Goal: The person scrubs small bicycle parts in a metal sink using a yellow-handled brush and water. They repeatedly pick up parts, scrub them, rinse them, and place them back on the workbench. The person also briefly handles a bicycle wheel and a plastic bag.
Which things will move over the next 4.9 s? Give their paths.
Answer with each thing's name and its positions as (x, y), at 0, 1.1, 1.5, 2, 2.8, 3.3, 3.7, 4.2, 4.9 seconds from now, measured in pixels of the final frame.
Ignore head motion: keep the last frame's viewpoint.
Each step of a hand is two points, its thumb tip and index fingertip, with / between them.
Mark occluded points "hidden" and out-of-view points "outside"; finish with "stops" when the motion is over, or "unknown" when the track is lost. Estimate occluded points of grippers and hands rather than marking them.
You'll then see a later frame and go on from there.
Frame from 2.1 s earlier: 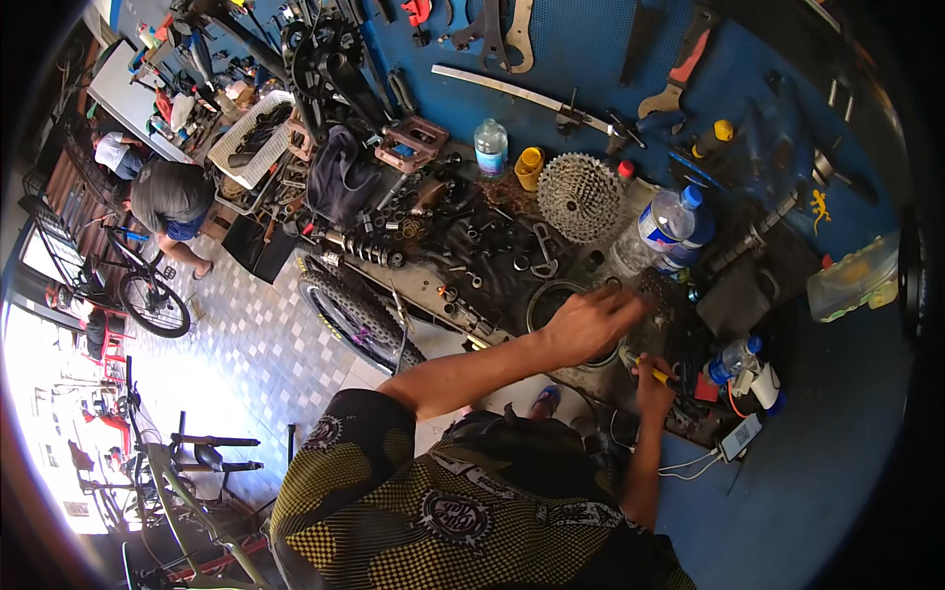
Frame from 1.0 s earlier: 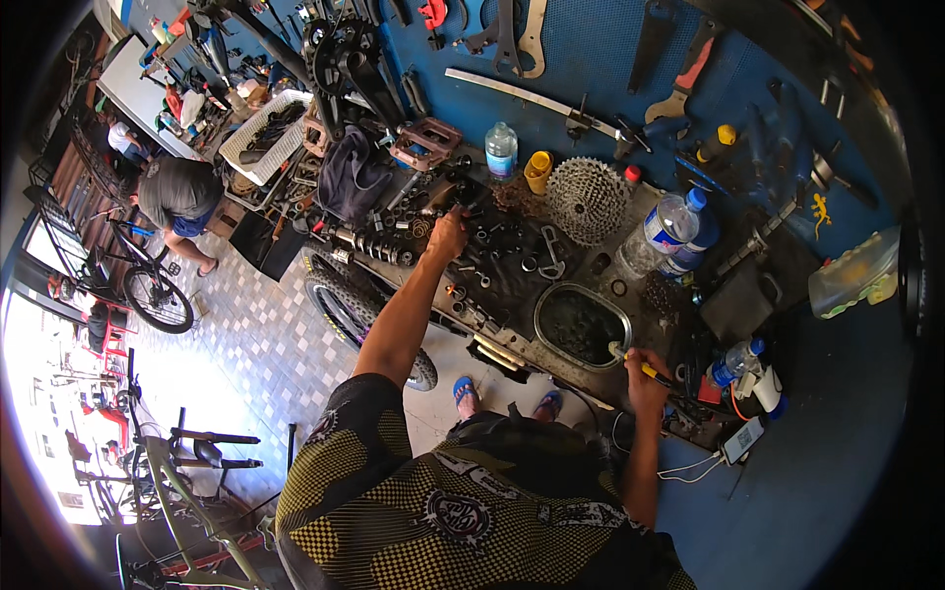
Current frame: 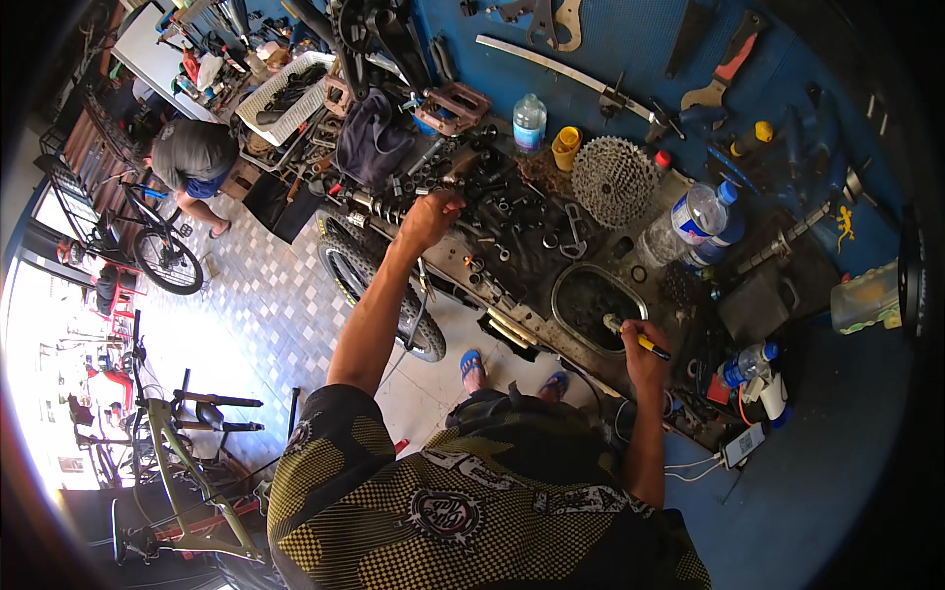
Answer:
yellow-handled brush: (642, 339) (646, 356) (641, 347) (645, 342) (617, 328) (621, 324) (634, 336) (621, 331) (645, 334)
small dark metal bicycle part: (455, 205) (502, 241) (550, 242) (573, 258) (581, 300) (580, 300) (583, 302) (580, 298) (588, 297)
left hand: (452, 214)/(459, 203) (499, 230)/(504, 229) (537, 243)/(540, 229) (562, 268)/(566, 248) (574, 304)/(580, 291) (576, 309)/(579, 295) (580, 312)/(583, 286) (581, 312)/(582, 288) (589, 310)/(591, 285)
right hand: (625, 326)/(629, 326) (632, 341)/(634, 342) (627, 331)/(628, 333) (629, 326)/(630, 329) (605, 307)/(616, 318) (610, 311)/(619, 320) (622, 326)/(628, 328) (606, 313)/(611, 318) (635, 322)/(635, 318)

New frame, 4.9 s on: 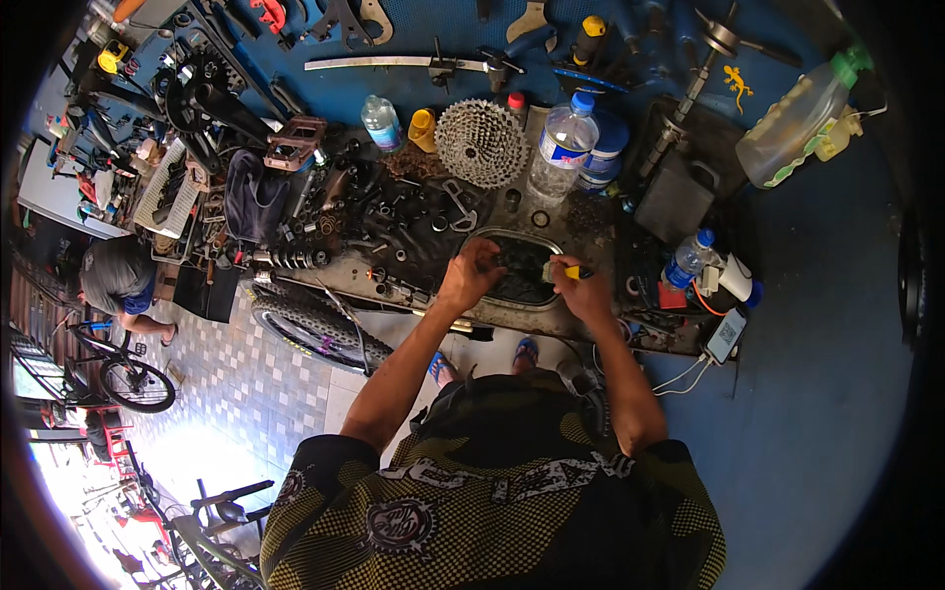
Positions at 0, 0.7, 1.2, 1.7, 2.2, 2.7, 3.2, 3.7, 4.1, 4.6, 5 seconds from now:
yellow-handled brush: (570, 273) (542, 278) (550, 279) (563, 282) (556, 281) (558, 279) (563, 288) (555, 280) (552, 285) (594, 299) (606, 309)
small dark metal bicycle part: (498, 261) (492, 266) (492, 267) (501, 266) (495, 270) (498, 268) (498, 263) (501, 265) (500, 268) (547, 248) hidden
left hand: (503, 273)/(496, 249) (501, 278)/(491, 259) (503, 280)/(494, 258) (505, 277)/(498, 255) (507, 280)/(498, 258) (503, 277)/(499, 254) (509, 274)/(503, 251) (511, 280)/(502, 256) (510, 281)/(501, 259) (547, 269)/(548, 241) (488, 259)/(484, 241)
right hand: (554, 266)/(555, 262) (518, 267)/(526, 268) (524, 268)/(530, 275) (543, 278)/(546, 274) (531, 271)/(537, 272) (529, 268)/(537, 265) (548, 278)/(555, 278) (530, 271)/(532, 264) (529, 275)/(532, 268) (572, 287)/(577, 283) (589, 298)/(593, 296)

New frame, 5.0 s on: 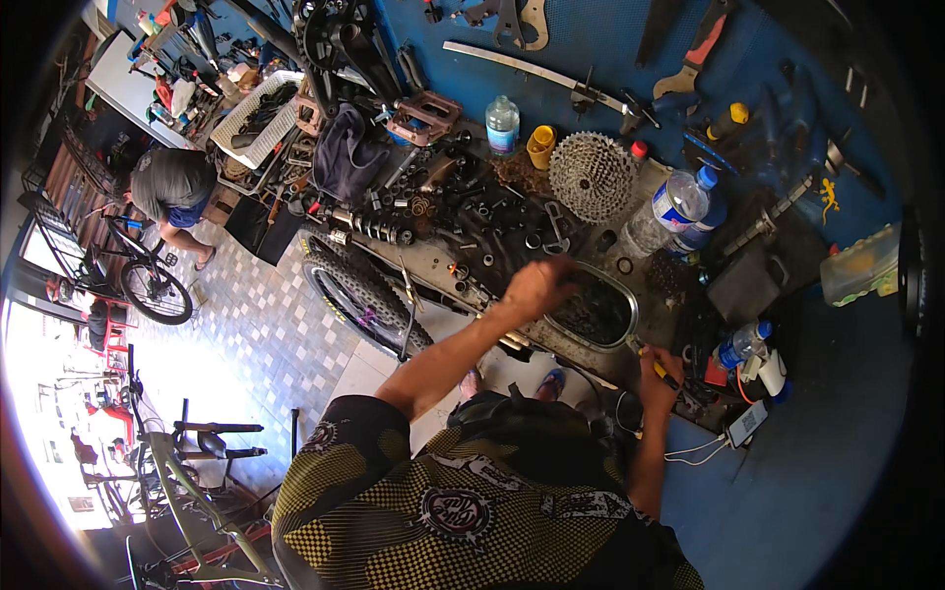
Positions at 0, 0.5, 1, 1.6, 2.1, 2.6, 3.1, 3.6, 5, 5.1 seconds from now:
yellow-handled brush: (657, 367) (646, 359) (646, 360) (625, 319) (626, 329) (632, 331) (614, 333) (630, 330) (617, 331) (631, 329)
small dark metal bicycle part: hidden hidden (491, 188) (580, 286) (578, 290) (586, 290) (570, 301) (572, 295) stops
left hand: (568, 289)/(568, 271) (471, 223)/(467, 211) (499, 203)/(495, 198) (582, 300)/(586, 276) (580, 302)/(579, 279) (584, 302)/(585, 279) (579, 312)/(578, 290) stops
right hand: (645, 353)/(649, 352) (634, 346)/(637, 341) (635, 346)/(640, 341) (610, 300)/(614, 302) (615, 308)/(611, 310) (617, 315)/(619, 316) (601, 316)/(604, 313) (615, 317)/(620, 317) (605, 314)/(609, 311) (610, 312)/(615, 309)

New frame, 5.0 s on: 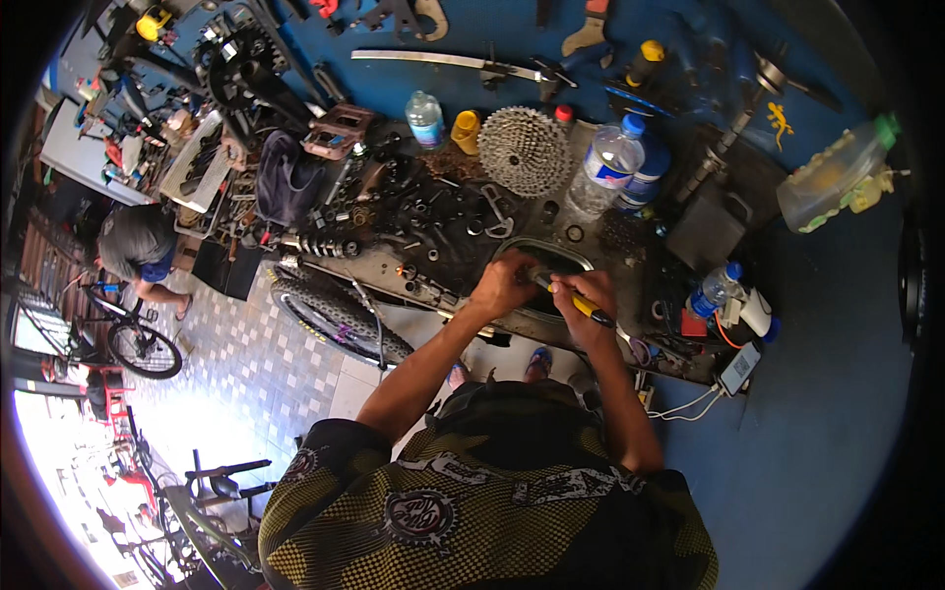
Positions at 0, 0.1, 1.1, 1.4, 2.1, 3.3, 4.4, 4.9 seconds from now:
yellow-handled brush: (576, 301) (591, 296) (579, 302) (593, 306) (588, 289) (617, 321) (586, 290) (590, 289)
small black bicycle part: hidden hidden hidden hidden hidden (436, 178) (527, 273) (530, 274)
left hand: (534, 285)/(532, 262) (535, 285)/(532, 262) (539, 287)/(535, 263) (527, 284)/(529, 262) (521, 287)/(529, 255) (449, 197)/(448, 183) (523, 274)/(527, 262) (528, 272)/(530, 265)
right hand: (559, 286)/(564, 282) (565, 283)/(570, 279) (558, 288)/(561, 279) (581, 298)/(587, 295) (568, 278)/(576, 281) (600, 307)/(603, 305) (564, 273)/(569, 281) (572, 275)/(570, 285)

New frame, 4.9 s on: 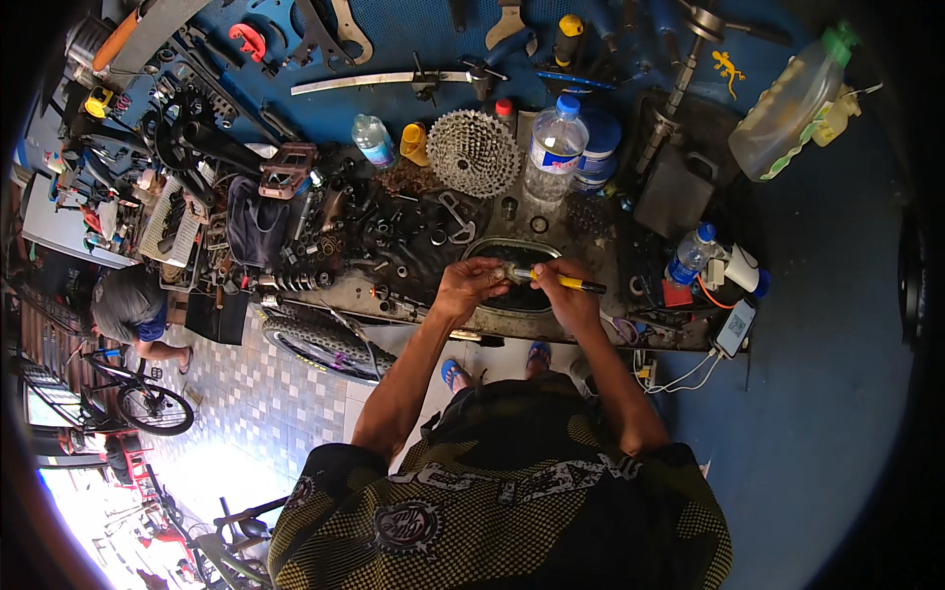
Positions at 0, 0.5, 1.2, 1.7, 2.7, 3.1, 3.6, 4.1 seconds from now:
yellow-handled brush: (560, 279) (561, 283) (553, 283) (564, 284) (548, 283) (559, 295) (541, 292) (542, 290)
left hand: (497, 273)/(498, 265) (500, 274)/(503, 256) (498, 280)/(494, 263) (500, 276)/(496, 255) (504, 291)/(498, 270) stops
right hand: (538, 269)/(539, 279) (544, 277)/(552, 281) (531, 273)/(534, 278) (543, 274)/(539, 272) (523, 278)/(527, 278) (543, 295)/(549, 290) (520, 282)/(525, 278) (519, 283)/(522, 276)

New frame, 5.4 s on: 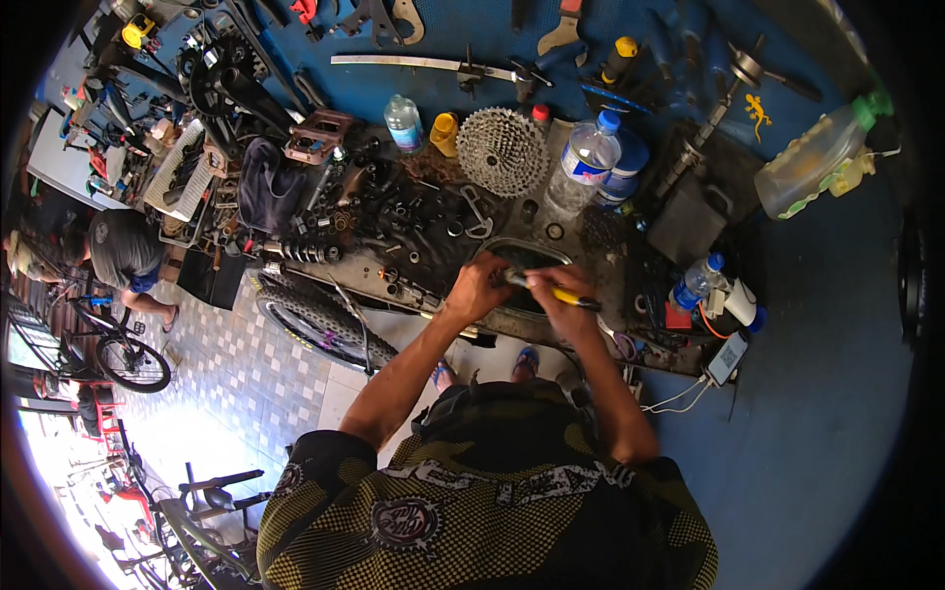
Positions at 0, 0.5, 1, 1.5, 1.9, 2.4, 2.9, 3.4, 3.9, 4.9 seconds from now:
yellow-handled brush: (557, 292) (566, 290) (567, 292) (568, 300) (562, 295) (567, 293) (566, 293) (601, 306) (612, 317) (581, 308)
small black bicycle part: (502, 276) (503, 272) (511, 274) (513, 271) (504, 275) (506, 270) (511, 274) (550, 251) hidden hidden
left hand: (515, 287)/(509, 263) (510, 286)/(501, 266) (517, 289)/(510, 266) (519, 284)/(516, 258) (518, 289)/(513, 265) (514, 285)/(504, 264) (518, 289)/(510, 266) (552, 273)/(559, 233) (571, 280)/(577, 253) (455, 210)/(459, 188)
right hand: (532, 281)/(535, 276) (535, 275)/(538, 271) (539, 280)/(543, 278) (550, 291)/(559, 292) (537, 284)/(541, 279) (537, 277)/(541, 273) (540, 279)/(545, 277) (576, 290)/(582, 287) (589, 302)/(593, 300) (560, 299)/(564, 294)

